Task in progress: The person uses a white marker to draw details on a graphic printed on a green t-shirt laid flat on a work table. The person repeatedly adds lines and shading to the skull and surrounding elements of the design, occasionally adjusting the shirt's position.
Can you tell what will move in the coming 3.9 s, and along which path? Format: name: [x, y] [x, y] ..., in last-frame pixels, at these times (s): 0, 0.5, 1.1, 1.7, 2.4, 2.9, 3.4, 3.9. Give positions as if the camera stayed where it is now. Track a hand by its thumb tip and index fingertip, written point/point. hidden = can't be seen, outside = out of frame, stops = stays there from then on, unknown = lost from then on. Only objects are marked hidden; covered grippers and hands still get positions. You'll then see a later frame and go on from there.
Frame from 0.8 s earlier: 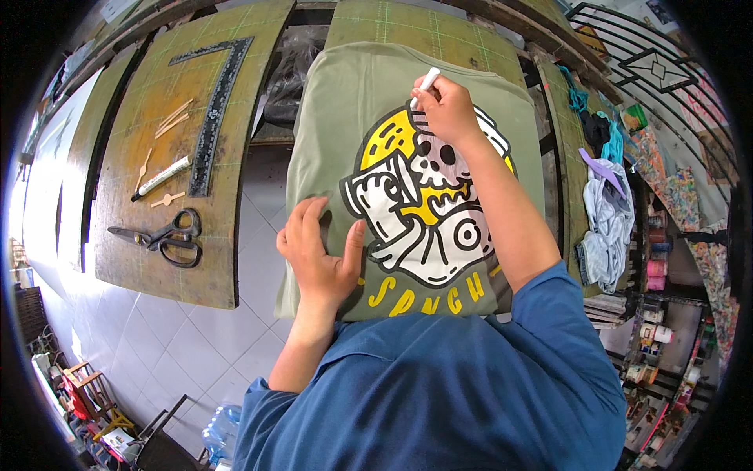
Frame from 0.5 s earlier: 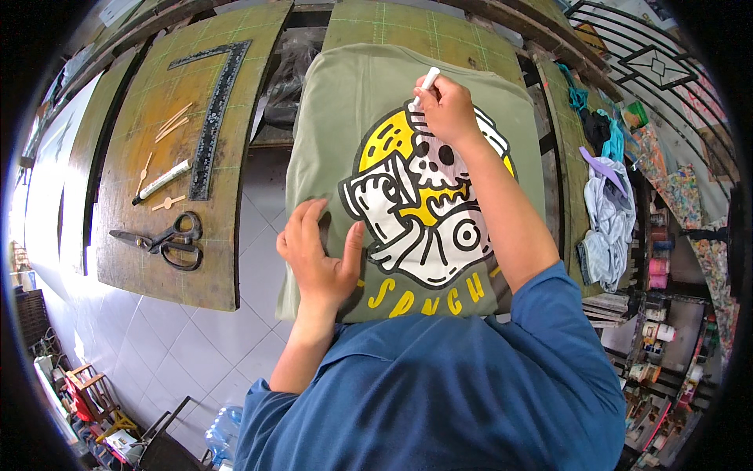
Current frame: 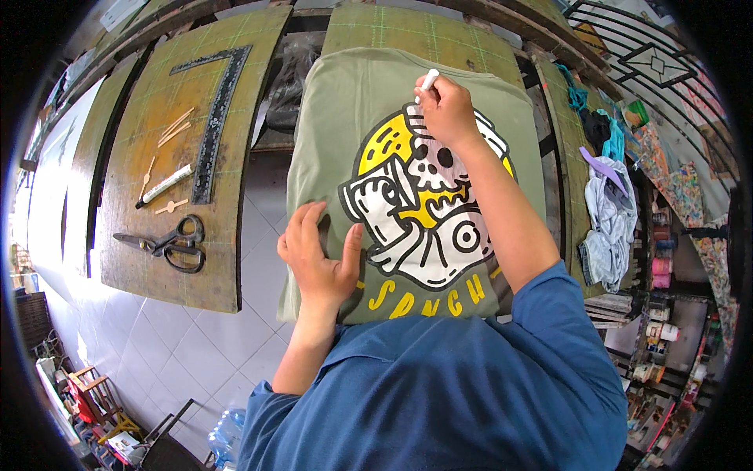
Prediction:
short white marker: [426, 86] [443, 87] [519, 88] [545, 136] [542, 135] [544, 135] [544, 136] [450, 108]
right hand: [417, 92]/[418, 87] [434, 89]/[434, 85] [511, 82]/[510, 79] [540, 128]/[538, 126] [537, 129]/[535, 126] [539, 129]/[537, 126] [540, 130]/[539, 127] [440, 113]/[436, 110]

